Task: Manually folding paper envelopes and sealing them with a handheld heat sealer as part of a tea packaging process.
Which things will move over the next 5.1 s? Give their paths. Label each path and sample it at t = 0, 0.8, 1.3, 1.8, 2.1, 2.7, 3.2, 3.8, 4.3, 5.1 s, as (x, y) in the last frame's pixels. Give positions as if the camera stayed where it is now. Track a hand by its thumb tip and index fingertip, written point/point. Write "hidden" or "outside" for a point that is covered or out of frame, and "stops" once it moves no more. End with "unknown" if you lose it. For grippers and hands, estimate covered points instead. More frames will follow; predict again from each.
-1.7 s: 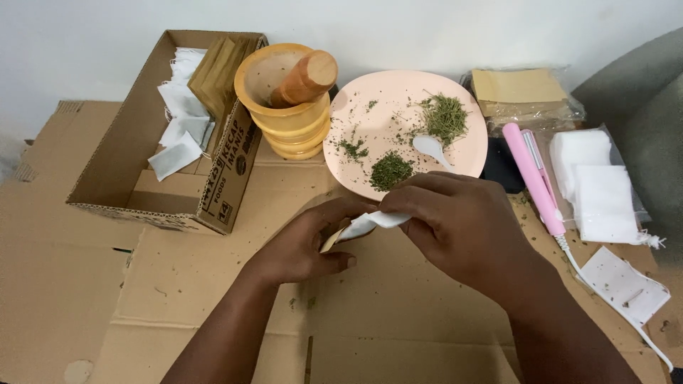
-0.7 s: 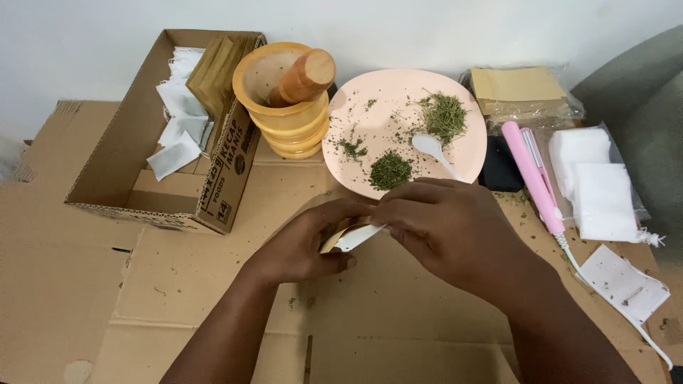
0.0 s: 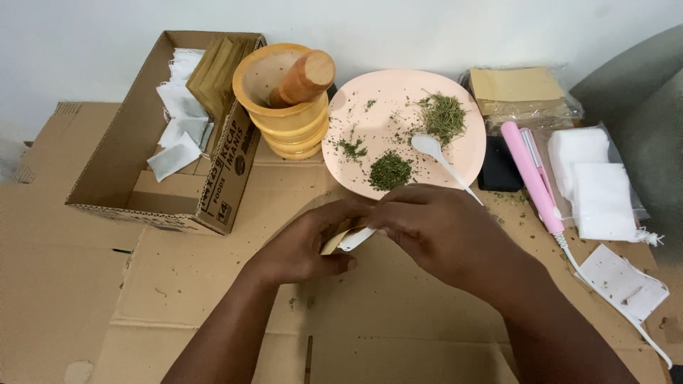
white tea bag: (356, 239) (357, 245) (356, 246) (359, 240) (359, 247) (357, 238) (356, 237) (346, 234) (335, 230) (349, 212)
brown paper envelope: (334, 242) (334, 245) (334, 244) (339, 234) (347, 231) (351, 225) (350, 223) (352, 204) (330, 210) (346, 192)
left hand: (356, 262)/(377, 213) (352, 266)/(379, 217) (355, 265)/(374, 221) (343, 251)/(372, 213) (348, 237)/(370, 215) (354, 231)/(370, 210) (356, 224)/(368, 208) (312, 193)/(320, 165) (295, 175)/(320, 169) (306, 163)/(328, 166)
right hand: (381, 227)/(367, 225) (374, 227)/(364, 230) (374, 243)/(355, 238) (371, 228)/(359, 230) (368, 240)/(353, 239) (373, 238)/(360, 235) (370, 237)/(358, 225) (382, 228)/(385, 227) (343, 234)/(348, 217) (362, 228)/(368, 213)

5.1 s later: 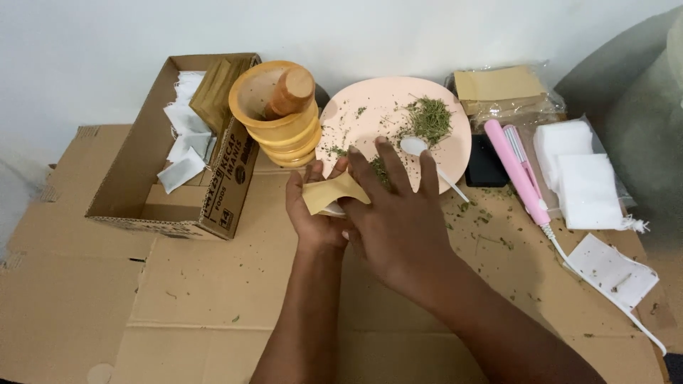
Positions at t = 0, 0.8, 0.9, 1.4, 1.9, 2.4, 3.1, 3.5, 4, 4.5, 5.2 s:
white tea bag: (333, 210) hidden hidden hidden hidden hidden hidden hidden hidden (342, 197) hidden
left hand: (297, 168)/(317, 170) (312, 160)/(331, 158) (309, 163)/(325, 162) (307, 162)/(323, 159) (310, 165)/(323, 160) (311, 163)/(322, 159) (308, 165)/(319, 158) (308, 166)/(318, 157) (308, 167)/(322, 158) (297, 170)/(317, 157) (304, 166)/(321, 153)
right hand: (345, 224)/(351, 210) (370, 226)/(357, 217) (369, 219)/(353, 204) (371, 220)/(353, 190) (368, 228)/(361, 223) (371, 214)/(352, 170) (369, 231)/(367, 218) (378, 227)/(369, 211) (378, 223)/(358, 213) (376, 211)/(351, 198) (373, 224)/(363, 209)

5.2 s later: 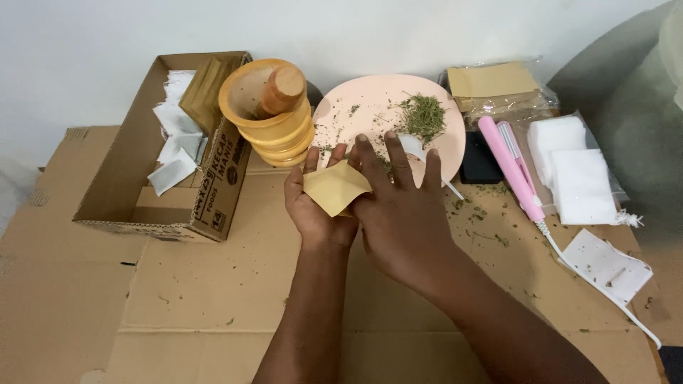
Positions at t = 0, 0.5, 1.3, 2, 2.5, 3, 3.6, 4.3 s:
brown paper envelope: (335, 189) (335, 189) (331, 184) (327, 216) (326, 228) (318, 247) (335, 224) (323, 212)
left hand: (298, 165)/(315, 152) (298, 164)/(314, 154) (307, 164)/(316, 153) (328, 230)/(346, 178) (324, 252)/(336, 185) (325, 243)/(328, 215) (344, 233)/(343, 213) (324, 220)/(327, 190)
right hand: (368, 223)/(358, 208) (366, 218)/(350, 200) (377, 182)/(359, 187) (357, 199)/(347, 198) (339, 210)/(331, 209) (340, 213)/(330, 215) (360, 196)/(352, 176) (491, 177)/(512, 169)

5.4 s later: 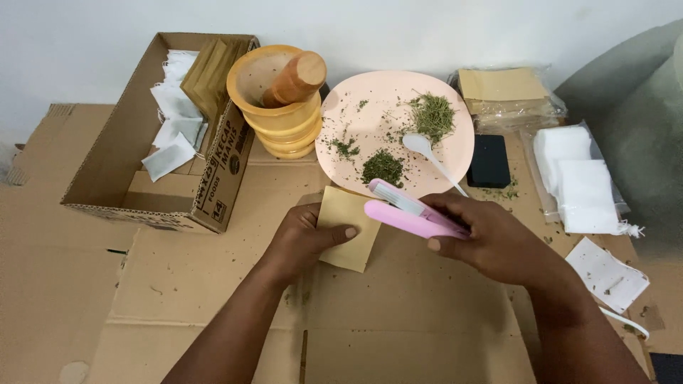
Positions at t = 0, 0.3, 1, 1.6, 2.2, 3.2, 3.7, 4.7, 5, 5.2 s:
brown paper envelope: (350, 227) (352, 233) (359, 245) stops
pink handheld heat sealer: (424, 219) (413, 224) (406, 225) stops
left hand: (367, 227)/(362, 219) (363, 225)/(361, 228) (368, 231)/(358, 246) stops
right hand: (431, 239)/(421, 202) (417, 241)/(405, 204) (412, 241)/(399, 208) (408, 241)/(397, 207) (404, 241)/(394, 209) (404, 241)/(393, 212) (401, 239)/(391, 211) stops

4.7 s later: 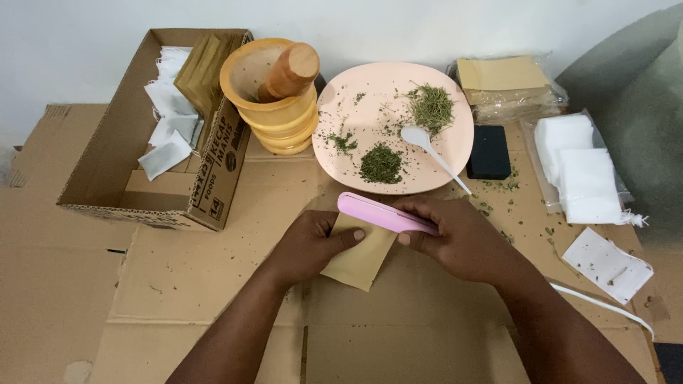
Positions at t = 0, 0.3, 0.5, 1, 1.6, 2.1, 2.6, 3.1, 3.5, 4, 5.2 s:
brown paper envelope: (360, 245) (360, 245) (361, 242) (369, 221) (373, 214) stops
pink handheld heat sealer: (397, 219) (397, 218) (399, 215) (413, 199) (419, 193) stops
left hand: (362, 233)/(357, 245) (363, 231)/(360, 244) (364, 233)/(360, 243) (364, 240)/(363, 213) stops
right hand: (402, 229)/(390, 204) (401, 231)/(389, 208) (402, 229)/(391, 203) (417, 216)/(411, 194) (423, 208)/(420, 187) (423, 209)/(419, 187) (423, 209)/(419, 188) (425, 207)/(420, 186) stops

